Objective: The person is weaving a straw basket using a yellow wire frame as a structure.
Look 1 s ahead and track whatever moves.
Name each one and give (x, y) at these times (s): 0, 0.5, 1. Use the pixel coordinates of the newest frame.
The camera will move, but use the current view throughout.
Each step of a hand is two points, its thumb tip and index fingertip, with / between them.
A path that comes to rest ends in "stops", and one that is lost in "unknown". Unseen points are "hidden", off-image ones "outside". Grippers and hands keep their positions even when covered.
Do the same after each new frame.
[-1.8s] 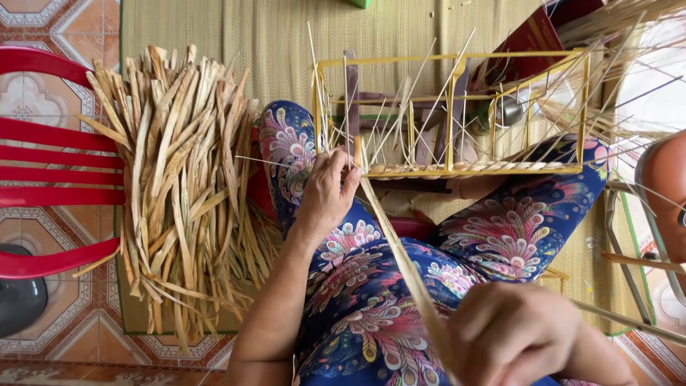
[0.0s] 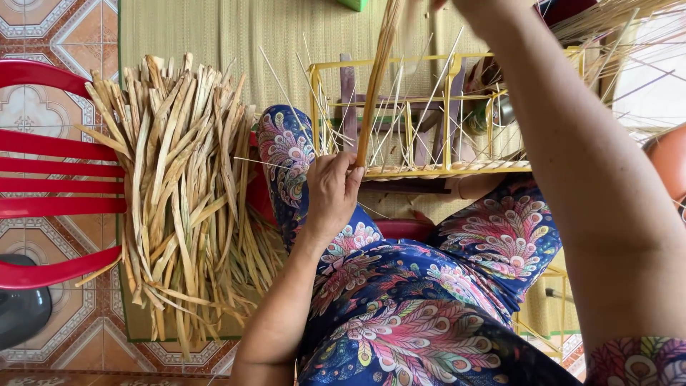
long flat straw strand: (376, 80) (374, 101) (366, 95)
left hand: (365, 169)/(359, 163) (374, 182)/(365, 171) (371, 186)/(354, 166)

